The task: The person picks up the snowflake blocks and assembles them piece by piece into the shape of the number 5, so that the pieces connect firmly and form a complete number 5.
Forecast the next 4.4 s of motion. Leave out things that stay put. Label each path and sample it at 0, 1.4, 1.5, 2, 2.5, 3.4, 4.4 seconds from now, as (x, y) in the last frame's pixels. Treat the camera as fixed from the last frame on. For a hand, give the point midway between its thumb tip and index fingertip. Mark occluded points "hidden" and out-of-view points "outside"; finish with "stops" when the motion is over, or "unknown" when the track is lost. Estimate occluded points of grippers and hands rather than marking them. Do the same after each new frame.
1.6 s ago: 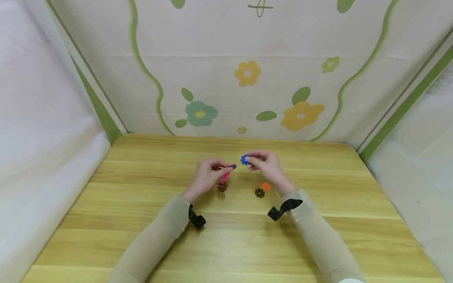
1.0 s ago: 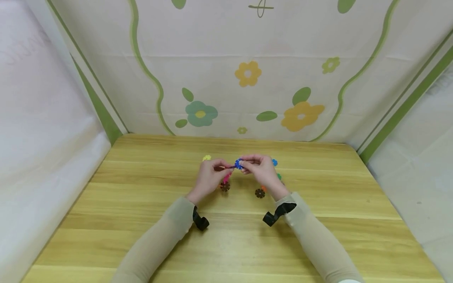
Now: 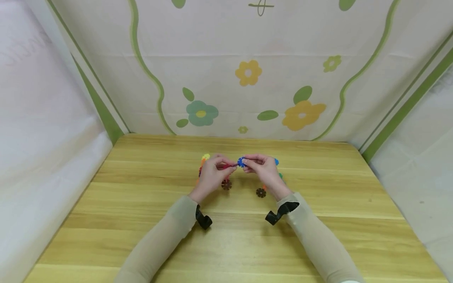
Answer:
multicolored snowflake block chain: (226, 184) (241, 192) stops
orange snowflake block: (264, 186) (264, 186) (264, 186) (264, 186) (267, 186) (249, 165) (248, 165)
right hand: (243, 159) (244, 159) (243, 160) (262, 170) (267, 187) (251, 164) (251, 166)

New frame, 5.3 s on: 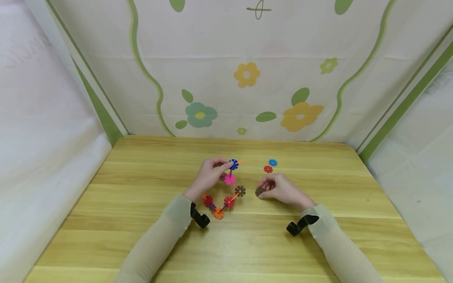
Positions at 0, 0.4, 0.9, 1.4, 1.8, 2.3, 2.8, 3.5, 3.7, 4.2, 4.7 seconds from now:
multicolored snowflake block chain: (240, 191) (240, 191) (241, 192) (241, 194) (242, 193) (250, 191) (253, 194) stops
dark blue snowflake block: (234, 164) (234, 164) (236, 166) (236, 166) (236, 167) (238, 166) (237, 172) (231, 173) stops
brown snowflake block: (260, 192) (260, 170) (255, 162) (251, 162) (249, 162) (248, 156) (243, 157) (236, 158) stops
right hand: (259, 193) (261, 171) (256, 159) (251, 158) (249, 159) (249, 155) (246, 156) (264, 154) (270, 159) (269, 168) (268, 170)

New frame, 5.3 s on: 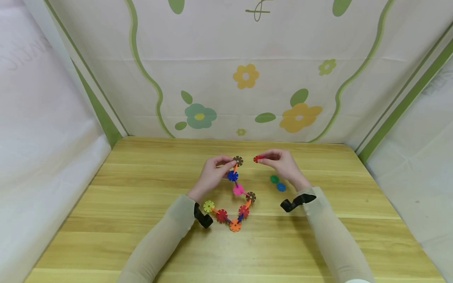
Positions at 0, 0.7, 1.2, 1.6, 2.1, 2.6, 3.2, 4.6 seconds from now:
red snowflake block: (258, 159) (249, 159) stops
light blue snowflake block: (271, 164) (271, 164) (271, 164) (271, 164) (271, 164) (271, 164) (272, 162) (257, 157)
right hand: (259, 159) (249, 160) (247, 163) (247, 164) (260, 156) (275, 158) (273, 163) (259, 154)

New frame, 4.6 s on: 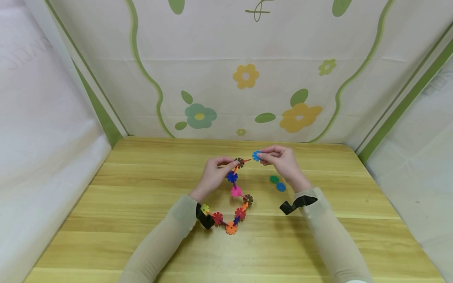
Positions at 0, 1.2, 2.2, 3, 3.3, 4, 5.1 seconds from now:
multicolored snowflake block chain: (248, 200) (248, 200) (247, 201) (267, 190) (265, 190) stops
dark blue snowflake block: (232, 178) (231, 178) (230, 177) (245, 181) (239, 185) (236, 189) (236, 190)
orange snowflake block: (236, 170) (235, 170) (233, 170) (244, 173) (238, 177) (234, 182) (234, 183)
brown snowflake block: (239, 163) (238, 163) (237, 163) (242, 165) (238, 170) (232, 174) (232, 176)
red snowflake block: (247, 160) (245, 160) (244, 162) (245, 159) (241, 164) (237, 169) (236, 170)
light blue snowflake block: (257, 156) (254, 158) (250, 159) (248, 152) (245, 158) (240, 162) (241, 163)
right hand: (259, 154) (256, 156) (253, 158) (249, 150) (247, 156) (262, 161) (275, 180)

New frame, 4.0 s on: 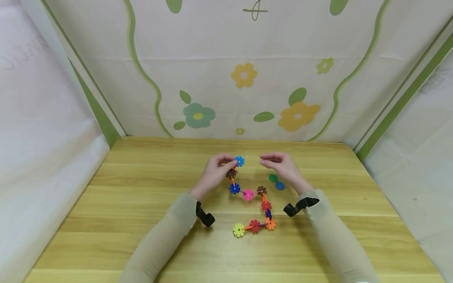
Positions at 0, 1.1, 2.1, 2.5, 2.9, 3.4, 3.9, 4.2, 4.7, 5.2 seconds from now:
green snowflake block: (273, 178) (273, 177) (250, 162) (249, 162) (246, 164) stops
light blue snowflake block: (280, 186) (280, 186) (280, 186) (280, 186) (280, 186) (280, 186) (280, 186) (279, 185) (280, 186) (269, 167)
right hand: (261, 160) (274, 179) (252, 164) (250, 164) (248, 165) (259, 162) (280, 182) (280, 185) (280, 187) (270, 166)

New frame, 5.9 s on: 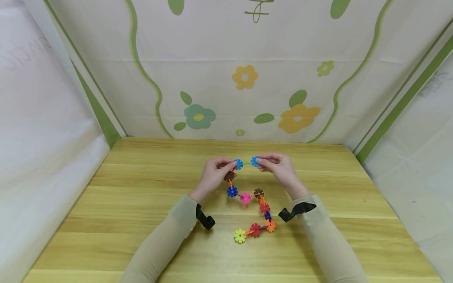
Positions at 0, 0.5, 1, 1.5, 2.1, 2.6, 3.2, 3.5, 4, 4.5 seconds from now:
multicolored snowflake block chain: (259, 193) (259, 193) (257, 193) (258, 193) (254, 187) (251, 186) (249, 188) (248, 189) (247, 190) (245, 188)
dark blue snowflake block: (232, 191) (232, 192) (231, 192) (232, 190) (228, 182) (227, 179) (224, 181) (223, 182) (221, 184) (219, 185)
orange snowflake block: (231, 184) (231, 184) (229, 184) (230, 182) (227, 175) (226, 171) (223, 174) (222, 174) (220, 176) (218, 177)
brown snowflake block: (229, 176) (230, 177) (229, 177) (229, 175) (225, 168) (224, 165) (223, 168) (223, 169) stops
red snowflake block: (233, 171) hidden hidden hidden (229, 163) (228, 159) hidden hidden hidden hidden
light blue snowflake block: (238, 164) (238, 165) (238, 165) (238, 163) (233, 156) (232, 154) (231, 158) (230, 159) (228, 160) (227, 162)
green snowflake block: (246, 164) (246, 163) (245, 164) (245, 163) (240, 156) (239, 154) (237, 158) (236, 159) (235, 160) (233, 162)
light blue snowflake block: (256, 162) (253, 162) (252, 162) (251, 161) (247, 156) (246, 153) (243, 157) (243, 158) (241, 161) (239, 162)
left hand: (236, 165) (238, 165) (238, 165) (236, 163) (232, 156) (231, 154) (229, 157) (228, 157) (226, 159) (224, 159)
right hand: (258, 160) (255, 160) (254, 161) (255, 159) (262, 184) (259, 204) (252, 214) (249, 218) (248, 221) (250, 214)

